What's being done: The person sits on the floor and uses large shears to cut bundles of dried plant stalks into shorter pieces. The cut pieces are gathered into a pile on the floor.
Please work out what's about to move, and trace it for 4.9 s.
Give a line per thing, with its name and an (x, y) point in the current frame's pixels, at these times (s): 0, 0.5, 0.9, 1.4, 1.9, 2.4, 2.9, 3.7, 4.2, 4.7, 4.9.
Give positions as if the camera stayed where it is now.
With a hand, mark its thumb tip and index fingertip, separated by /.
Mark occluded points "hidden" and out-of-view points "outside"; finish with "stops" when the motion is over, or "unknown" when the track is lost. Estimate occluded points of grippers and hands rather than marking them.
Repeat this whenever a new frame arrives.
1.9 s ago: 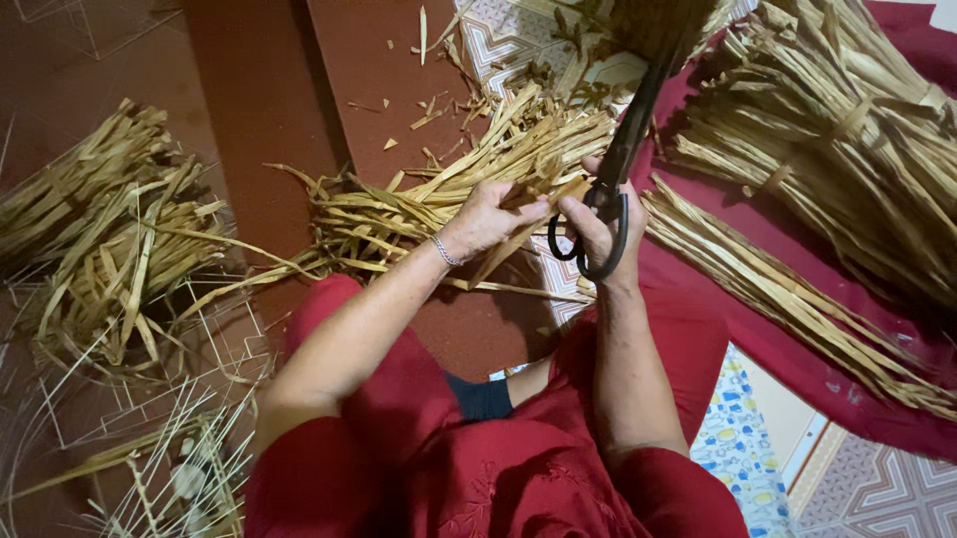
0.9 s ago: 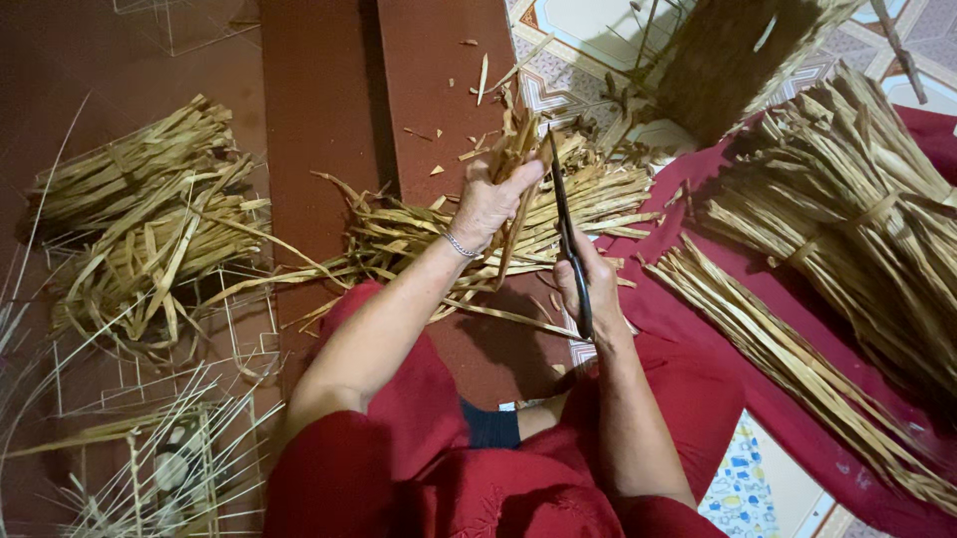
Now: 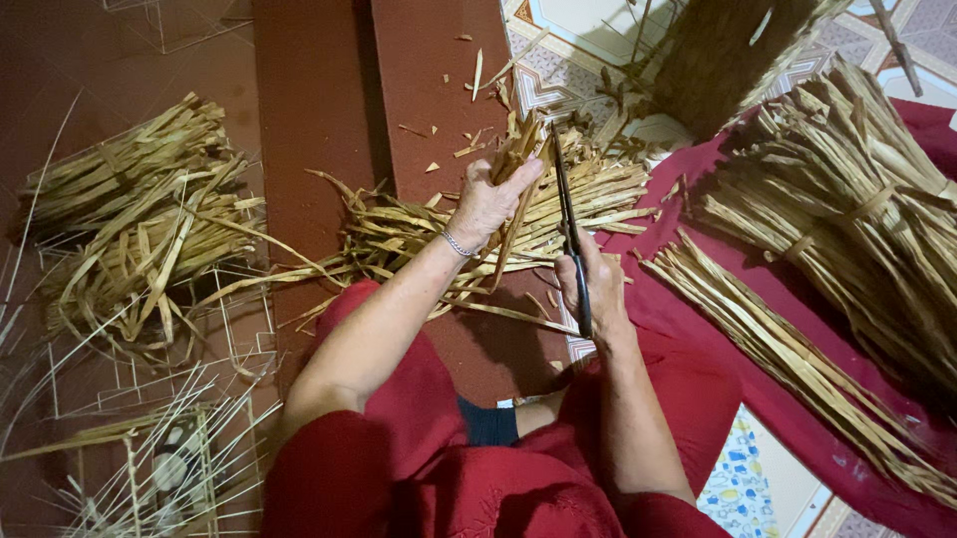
large black shears: (571, 233) (572, 229) (581, 225) (664, 221) (688, 223) (670, 216) (656, 211) (661, 213) (581, 239) stops
small bunch of dried stalks: (511, 170) (515, 169) (522, 172) (551, 275) (552, 304) (540, 198) (558, 223) (563, 227) (511, 175) (514, 172) (524, 176)
left hand: (537, 166)/(538, 176) (540, 168)/(540, 174) (542, 172)/(541, 178) (551, 259)/(578, 255) (553, 318)/(552, 316) (571, 210)/(568, 208) (577, 242)/(575, 240) (584, 245)/(583, 241) (545, 173)/(541, 171) (550, 175)/(546, 176) (555, 182)/(555, 185)
right hand: (559, 254)/(568, 226) (564, 251)/(561, 224) (580, 243)/(567, 235) (666, 227)/(648, 247) (690, 222)/(670, 236) (638, 229)/(644, 225) (601, 239)/(629, 206) (602, 237)/(629, 211) (573, 260)/(575, 233) (572, 257)/(565, 237) (573, 257)/(562, 240)

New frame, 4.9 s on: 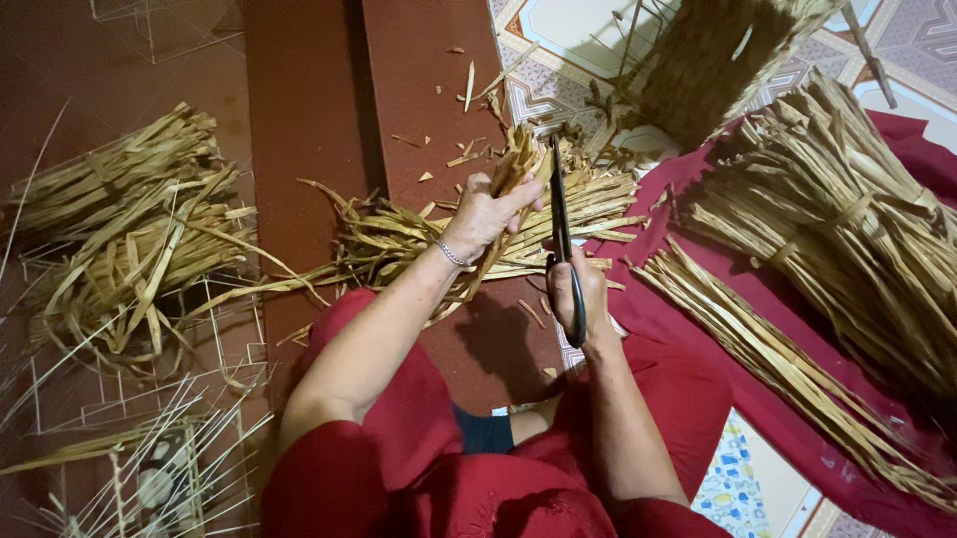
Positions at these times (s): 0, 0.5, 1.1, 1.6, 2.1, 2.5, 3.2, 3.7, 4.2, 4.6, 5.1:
large black shears: (562, 244) (567, 236) (663, 222) (680, 224) (593, 227) (571, 238) (651, 226) (693, 227) (682, 221) (644, 218) (600, 229)
small bunch of dried stalks: (508, 182) (511, 185) (520, 223) (538, 264) (505, 183) (503, 188) (492, 194) (534, 253) (552, 220) (544, 242) (507, 193)
left hand: (539, 187)/(539, 190) (540, 188)/(540, 195) (511, 222)/(526, 212) (565, 276)/(569, 266) (537, 180)/(534, 179) (535, 191)/(533, 196) (494, 183)/(512, 159) (558, 256)/(564, 255) (578, 244)/(573, 232) (575, 255)/(577, 242) (539, 187)/(537, 188)
right hand: (558, 261)/(548, 245) (566, 253)/(552, 249) (652, 230)/(644, 233) (668, 228)/(658, 237) (595, 238)/(578, 233) (572, 252)/(554, 233) (649, 236)/(631, 244) (691, 234)/(663, 229) (639, 236)/(657, 215) (589, 246)/(613, 215) (592, 251)/(582, 240)

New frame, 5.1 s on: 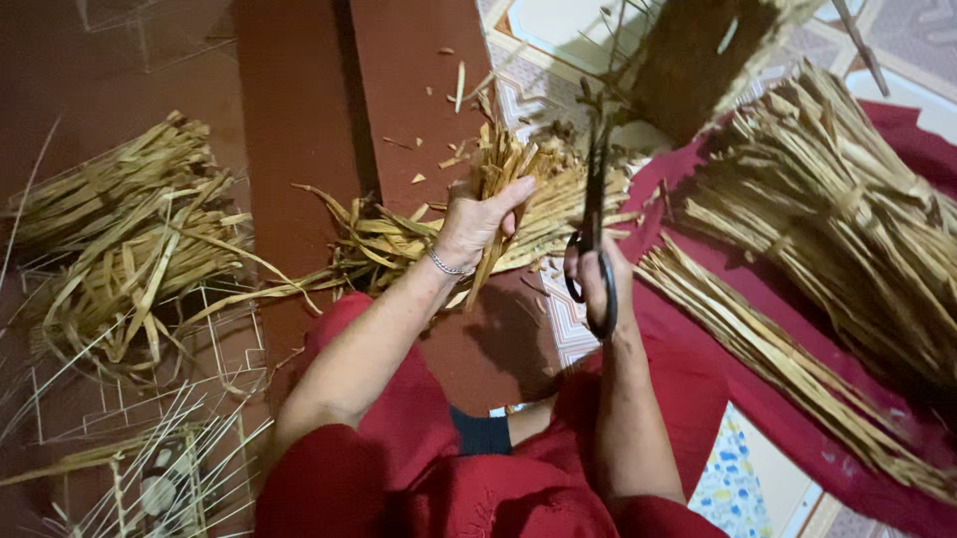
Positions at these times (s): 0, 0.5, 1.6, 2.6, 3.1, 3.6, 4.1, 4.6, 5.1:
large black shears: (592, 227) (562, 245) (558, 246) (605, 228) (611, 237) (651, 210) (625, 220) (645, 216) (639, 214)
small bunch of dried stalks: (498, 191) (498, 194) (509, 198) (463, 151) (491, 186) (531, 214) (516, 210) (537, 221) (539, 215)
left hand: (530, 185)/(528, 186) (531, 185)/(529, 190) (539, 196)/(538, 203) (469, 153)/(481, 141) (509, 176)/(509, 170) (550, 240)/(545, 225) (540, 220)/(539, 215) (560, 242)/(560, 230) (568, 228)/(564, 222)
right hand: (585, 249)/(575, 238) (560, 268)/(547, 237) (559, 271)/(543, 247) (606, 234)/(588, 251) (610, 240)/(598, 264) (597, 235)/(622, 206) (585, 242)/(612, 223) (592, 237)/(620, 208) (585, 240)/(610, 215)

